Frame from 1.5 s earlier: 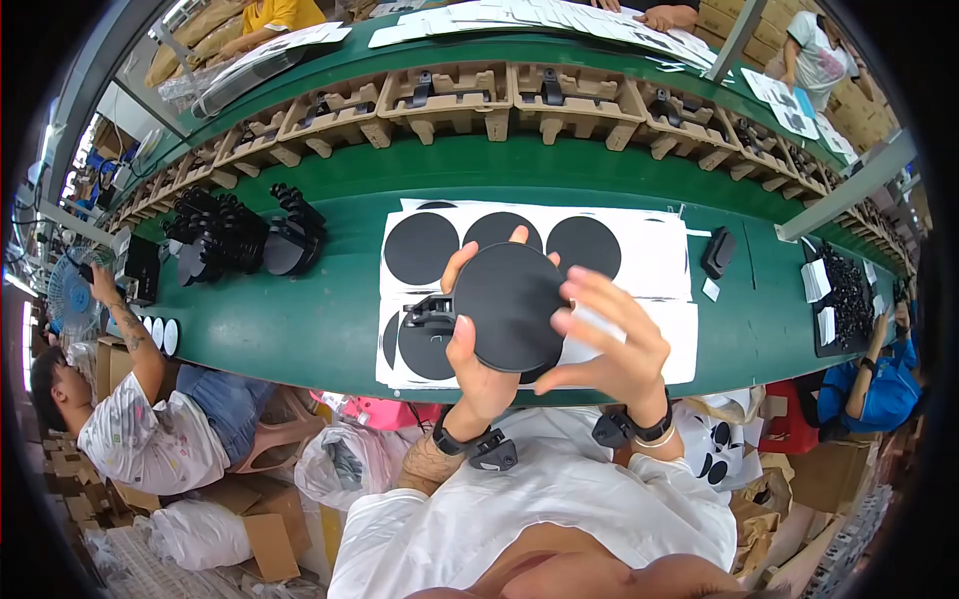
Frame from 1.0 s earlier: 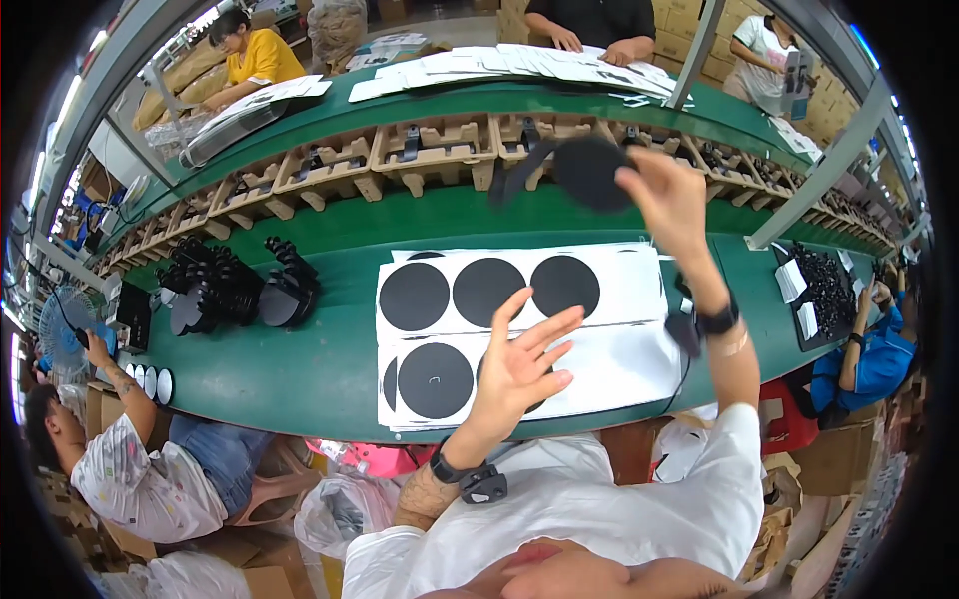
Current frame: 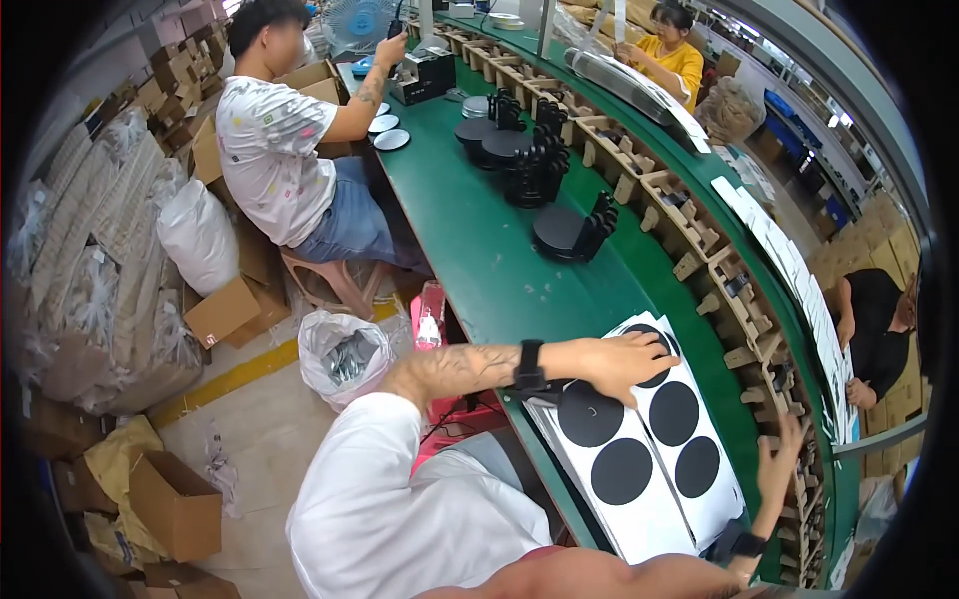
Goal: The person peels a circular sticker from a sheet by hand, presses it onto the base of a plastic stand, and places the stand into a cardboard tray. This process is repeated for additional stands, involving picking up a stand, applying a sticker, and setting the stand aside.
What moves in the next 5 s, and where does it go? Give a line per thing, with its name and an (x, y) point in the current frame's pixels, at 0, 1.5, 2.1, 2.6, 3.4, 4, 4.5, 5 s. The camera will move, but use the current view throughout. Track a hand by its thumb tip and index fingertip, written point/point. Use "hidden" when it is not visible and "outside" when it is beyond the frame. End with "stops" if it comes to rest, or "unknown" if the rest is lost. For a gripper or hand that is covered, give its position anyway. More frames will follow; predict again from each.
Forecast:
black plastic stand with round base: (559, 228) (559, 228) (583, 218) (661, 282) (717, 411) (682, 435) (680, 440) (805, 425)
black circular sticker: (695, 467) (720, 485) (710, 524) (691, 439) (670, 424) (665, 437) (657, 434) (790, 422)
left hand: (630, 404)/(670, 362) (662, 421)/(703, 385) (570, 241)/(586, 199) (659, 278)/(655, 216) (707, 374)/(728, 350) (671, 459)/(718, 377) (677, 435)/(710, 387) (663, 536)/(717, 504)
right hand: (767, 442)/(784, 415) (740, 514)/(754, 493) (729, 541)/(738, 542) (724, 465)/(731, 464) (711, 454)/(714, 449) (689, 448)/(696, 453) (641, 486)/(669, 477) (803, 450)/(823, 438)

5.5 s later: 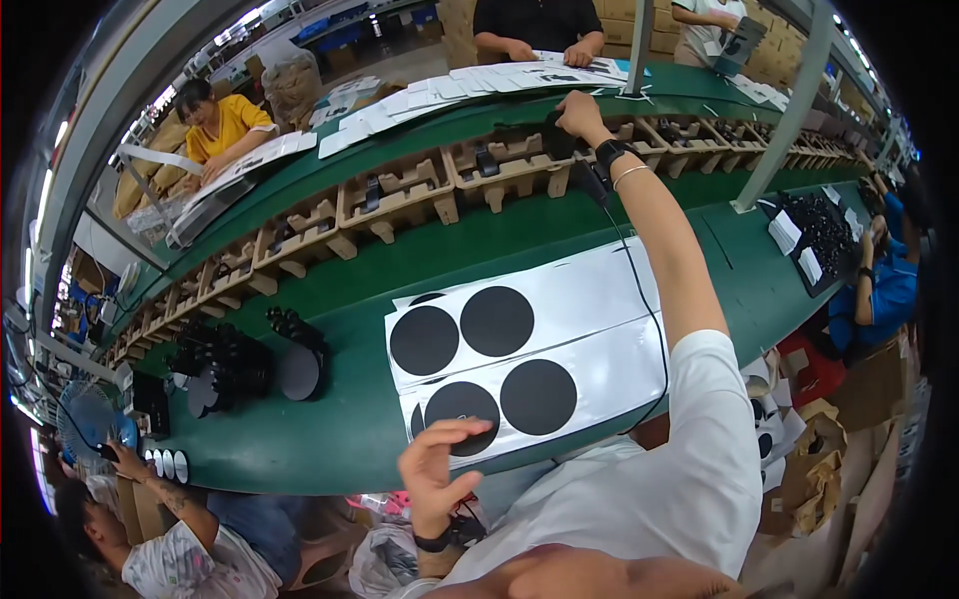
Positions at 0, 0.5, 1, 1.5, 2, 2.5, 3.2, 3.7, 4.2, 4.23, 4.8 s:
black plastic stand with round base: (301, 371) (301, 371) (301, 371) (301, 371) (301, 371) (293, 364) (505, 367) (527, 361) (532, 363) (533, 364) (489, 334)
black circular sticker: (496, 320) (496, 320) (496, 320) (496, 320) (560, 285) (638, 323) (533, 374) (535, 364) (543, 351) (544, 354) (491, 333)
left hand: (488, 476)/(469, 434) (447, 420)/(421, 389) (453, 387)/(450, 350) (448, 391)/(448, 359) (371, 375)/(358, 354) (314, 376)/(275, 358) (413, 378)/(469, 298) (445, 374)/(500, 292) (543, 407)/(494, 307) (545, 407)/(493, 307) (486, 379)/(446, 302)
right hand: (557, 123)/(560, 111) (556, 167)/(567, 147) (479, 356)/(479, 292) (477, 353)/(458, 313) (608, 287)/(594, 280) (679, 314)/(680, 304) (566, 355)/(562, 348) (571, 349)/(567, 339) (548, 347)/(555, 334) (545, 345)/(555, 329) (540, 368)/(530, 332)

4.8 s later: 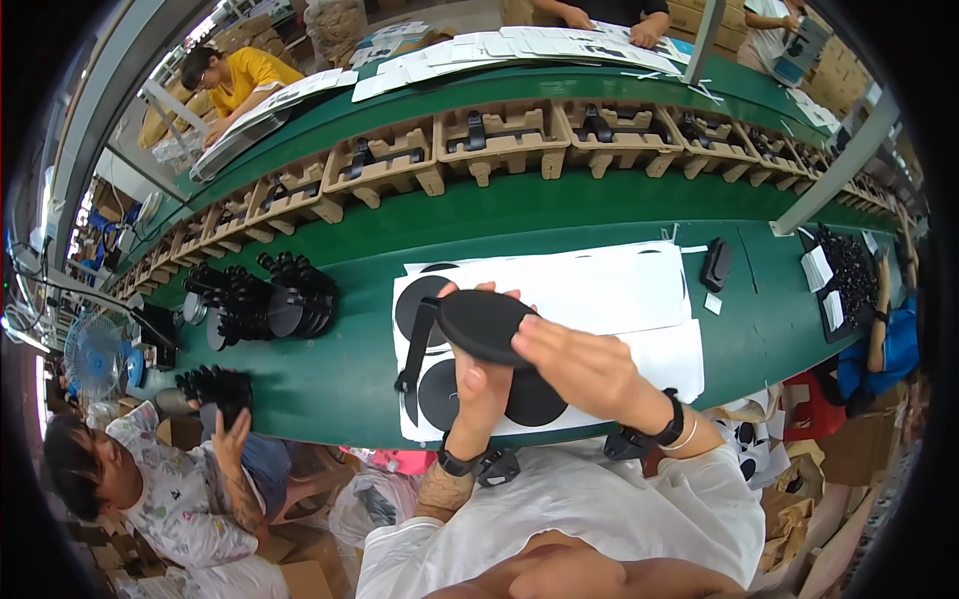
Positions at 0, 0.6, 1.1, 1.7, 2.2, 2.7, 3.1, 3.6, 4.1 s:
black plastic stand with round base: (487, 326) (554, 117) hidden hidden hidden hidden hidden hidden hidden
black plastic stand with round base: hidden hidden hidden (343, 314) (332, 317) (421, 405) (423, 397) (425, 387) (513, 353)
black circular sticker: (535, 397) (535, 397) (535, 397) (535, 397) (535, 397) (535, 397) (531, 384) (658, 340) (530, 360)
left hand: (475, 371)/(452, 284) (366, 430)/(348, 398) (314, 403)/(281, 356) (371, 343)/(331, 301) (354, 330)/(309, 307) (445, 446)/(402, 377) unknown
right hand: (532, 365)/(525, 332) (560, 107)/(562, 90) (592, 175)/(599, 147) (509, 424)/(502, 375) (513, 421)/(488, 382) (502, 416)/(483, 377) (514, 410)/(497, 382) (680, 334)/(699, 329) (574, 365)/(589, 356)

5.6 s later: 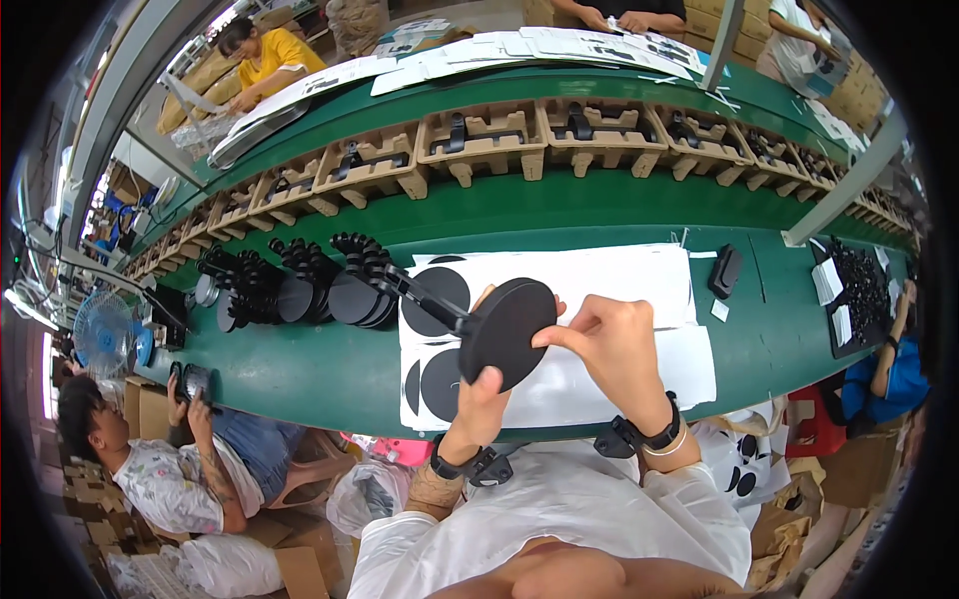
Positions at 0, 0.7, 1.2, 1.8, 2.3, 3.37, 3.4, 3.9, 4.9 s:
black plastic stand with round base: (505, 334) (493, 283) (562, 116) hidden hidden hidden hidden hidden hidden
black plastic stand with round base: (354, 298) (354, 298) (354, 298) (354, 307) (311, 349) (429, 331) (429, 332) (382, 359) (444, 385)
black circular sticker: (511, 332) (497, 278) hidden hidden hidden hidden hidden hidden hidden
black circular sticker with small white mark: (444, 383) (444, 383) (444, 383) (444, 383) (444, 383) (505, 373) (510, 376) (486, 383) (442, 390)
left hand: (497, 377)/(498, 293) (469, 369)/(482, 280) (338, 301)/(299, 278) (381, 313)/(337, 283) (300, 350)/(298, 315) (429, 338)/(405, 312) (428, 338)/(405, 313) (295, 394)/(341, 306) (373, 415)/(458, 295)
right hand: (547, 326)/(580, 329) (544, 309)/(532, 274) (556, 100)/(568, 91) (525, 313)/(501, 279) (469, 374)/(449, 347) (480, 370)/(474, 347) (485, 371)/(481, 349) (524, 362)/(536, 343) (546, 361)/(551, 348)

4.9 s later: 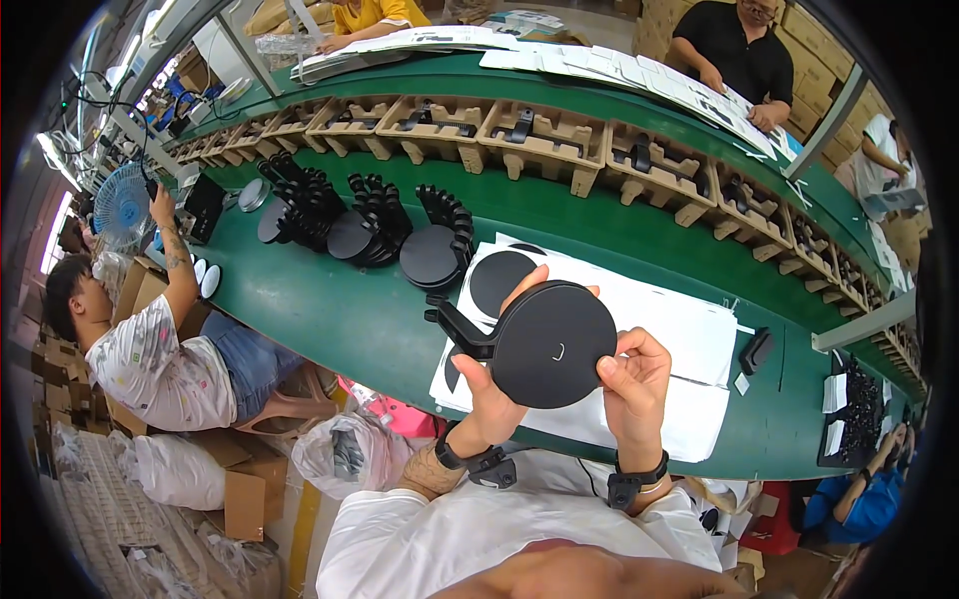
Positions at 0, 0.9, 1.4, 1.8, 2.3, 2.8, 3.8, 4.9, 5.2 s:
black plastic stand with round base: (547, 343) (527, 314) (618, 119) hidden hidden hidden hidden hidden hidden
black circular sticker with small white mark: (554, 346) (532, 312) (619, 118) hidden hidden hidden hidden hidden hidden
white sticker backing sheet: (577, 416) (577, 416) (577, 416) (577, 416) (571, 397) (692, 372) hidden hidden hidden
left hand: (436, 357)/(545, 270) (490, 332)/(510, 246) (528, 362)/(530, 311) (551, 473)/(549, 491) (731, 560)/(718, 561) outside (803, 591)/(813, 590) (542, 386)/(552, 353) (542, 394)/(548, 357)
right hand: (604, 360)/(612, 351) (553, 372)/(540, 356) (624, 111)/(633, 95) (584, 179)/(606, 154) (609, 455)/(616, 392) (728, 476)/(752, 449) (732, 448)/(733, 454) (668, 406)/(681, 371) (659, 421)/(679, 380)

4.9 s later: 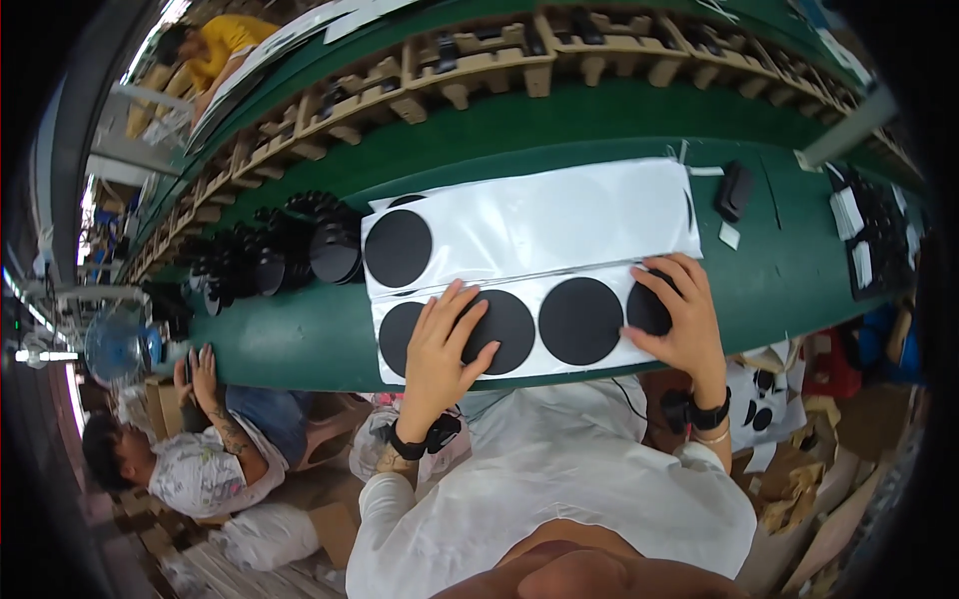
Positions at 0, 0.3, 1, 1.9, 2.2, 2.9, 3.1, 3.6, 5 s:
black plastic stand with round base: hidden hidden hidden (318, 259) (316, 256) (262, 324) (391, 346) (442, 343) (451, 338)
black circular sticker: (652, 302) (652, 302) (687, 322) (784, 304) (754, 291) (645, 269) (498, 309) (513, 301) (492, 310)
left hand: (487, 344)/(483, 307) (490, 353)/(479, 315) (498, 359)/(490, 322) (340, 292)/(302, 246) (333, 281)/(310, 225) (212, 371)/(213, 274) (305, 376)/(356, 261) (344, 354)/(416, 252) (409, 384)/(414, 255)
right hand: (641, 320)/(641, 277) (636, 339)/(642, 288) (696, 339)/(696, 316) (806, 334)/(804, 325) (793, 316)/(798, 297) (676, 321)/(692, 317) (541, 329)/(545, 314) (545, 336)/(543, 323) (523, 321)/(528, 316)

